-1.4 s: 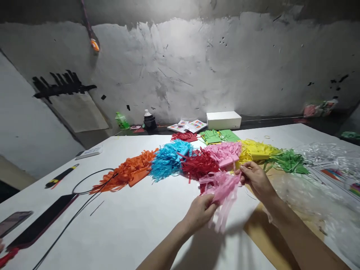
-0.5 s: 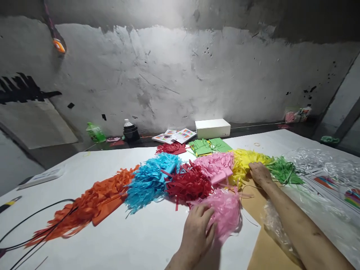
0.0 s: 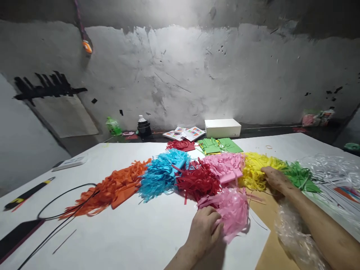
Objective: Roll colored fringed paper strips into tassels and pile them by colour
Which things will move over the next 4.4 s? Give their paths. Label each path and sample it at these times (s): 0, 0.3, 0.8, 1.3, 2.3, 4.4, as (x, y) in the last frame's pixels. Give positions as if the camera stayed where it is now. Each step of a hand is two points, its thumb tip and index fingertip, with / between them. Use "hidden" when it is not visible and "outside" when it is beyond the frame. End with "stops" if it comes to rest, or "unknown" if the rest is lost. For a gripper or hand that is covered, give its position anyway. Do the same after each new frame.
yellow fringed paper strip: hidden (269, 165) (275, 136) outside outside outside
left hand: (218, 224)/(222, 224) (217, 222)/(220, 225) (216, 211)/(219, 208) outside outside outside
right hand: (266, 174)/(264, 176) (267, 163)/(267, 167) (291, 124)/(287, 124) outside/(197, 268) outside unknown

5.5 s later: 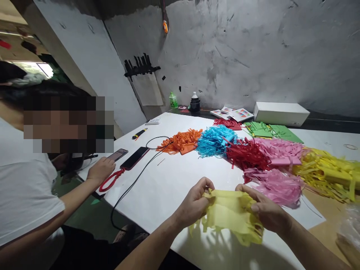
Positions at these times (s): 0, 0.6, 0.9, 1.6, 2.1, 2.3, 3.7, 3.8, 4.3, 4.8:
yellow fringed paper strip: (231, 212) (228, 204) (232, 204) (228, 206) (235, 209) (234, 211) (232, 225) (232, 226) (230, 224) (229, 223)
left hand: (212, 201)/(212, 194) (218, 199)/(219, 199) (210, 203)/(216, 205) (216, 208)/(226, 199) (228, 211)/(225, 212) (228, 215)/(222, 212) (230, 222)/(221, 224) (230, 224)/(221, 225) (227, 224)/(221, 228) (228, 231)/(218, 225)
right hand: (251, 209)/(242, 201) (249, 199)/(246, 201) (256, 204)/(241, 193) (242, 202)/(239, 207) (244, 212)/(237, 200) (244, 210)/(245, 213) (237, 207)/(247, 219) (237, 209)/(242, 216) (239, 217)/(242, 217) (235, 219)/(241, 222)

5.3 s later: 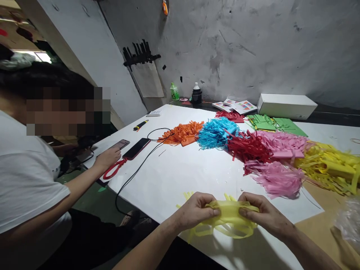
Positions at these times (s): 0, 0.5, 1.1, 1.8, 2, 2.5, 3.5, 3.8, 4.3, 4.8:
yellow fringed paper strip: (229, 212) (231, 216) (228, 225) (221, 209) (221, 209) (225, 208) (232, 221) (229, 214) (226, 216) (227, 201)
left hand: (224, 213)/(215, 215) (219, 214)/(219, 207) (221, 213)/(224, 202) (216, 216)/(213, 220) (211, 215)/(208, 219) (215, 209)/(214, 206) (231, 224)/(224, 233) (224, 220)/(222, 228) (219, 219)/(217, 224) (213, 200)/(216, 208)
right hand: (239, 210)/(242, 214) (247, 215)/(240, 209) (249, 220)/(246, 231) (225, 212)/(224, 209) (230, 210)/(236, 217) (240, 207)/(237, 207) (253, 218)/(242, 215) (237, 217)/(232, 215) (237, 216)/(242, 223) (245, 203)/(237, 208)

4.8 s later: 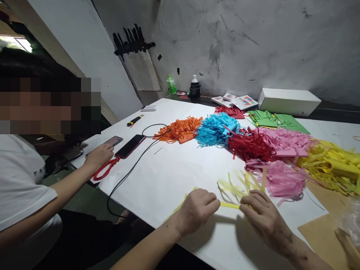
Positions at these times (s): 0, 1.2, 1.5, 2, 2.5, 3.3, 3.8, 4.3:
yellow fringed paper strip: (228, 205) (225, 220) (225, 220) (225, 222) (227, 222) (228, 224) (235, 237) (241, 265)
left hand: (213, 204)/(216, 211) (210, 216)/(211, 224) (210, 218)/(212, 226) (211, 221)/(211, 229) (211, 233)/(214, 236) (218, 226)/(221, 228) (221, 232)/(224, 243) (258, 228)/(250, 225)
right hand: (248, 208)/(240, 212) (240, 214)/(242, 224) (242, 214)/(239, 224) (242, 218)/(244, 230) (242, 229)/(243, 237) (244, 223)/(244, 235) (241, 242)/(241, 247) (261, 228)/(257, 224)

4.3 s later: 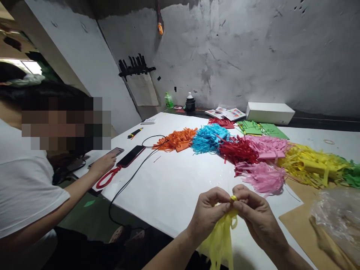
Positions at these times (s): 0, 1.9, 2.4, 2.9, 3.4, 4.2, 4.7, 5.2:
yellow fringed paper strip: (223, 232) hidden hidden hidden (266, 216) (244, 204) (249, 208) (244, 207)
left hand: (235, 205)/(231, 207) outside (351, 212)/outside (331, 190)/(317, 191) (258, 187)/(256, 184) (244, 179)/(242, 185) (245, 183)/(245, 188) (245, 186)/(244, 188)

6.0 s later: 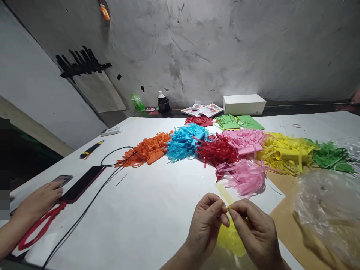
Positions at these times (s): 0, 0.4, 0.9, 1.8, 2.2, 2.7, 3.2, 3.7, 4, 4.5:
yellow fringed paper strip: (229, 235) (229, 235) (229, 233) (231, 244) (227, 242) (226, 243) (222, 239) (226, 245) (229, 244) (226, 241)
left hand: (223, 201)/(222, 207) (224, 202)/(222, 210) (224, 204)/(221, 213) (225, 204)/(221, 210) (221, 199)/(218, 206) (223, 203)/(220, 209) (222, 205)/(219, 209) (230, 214)/(228, 218) (228, 212)/(226, 216) (220, 206)/(220, 215)
right hand: (232, 211)/(229, 219) (230, 214)/(225, 218) (230, 211)/(226, 221) (228, 209)/(230, 220) (227, 212)/(223, 217) (228, 211)/(227, 212) (226, 210)/(223, 215) (229, 207)/(231, 216) (229, 207)/(230, 216) (230, 208)/(229, 214)

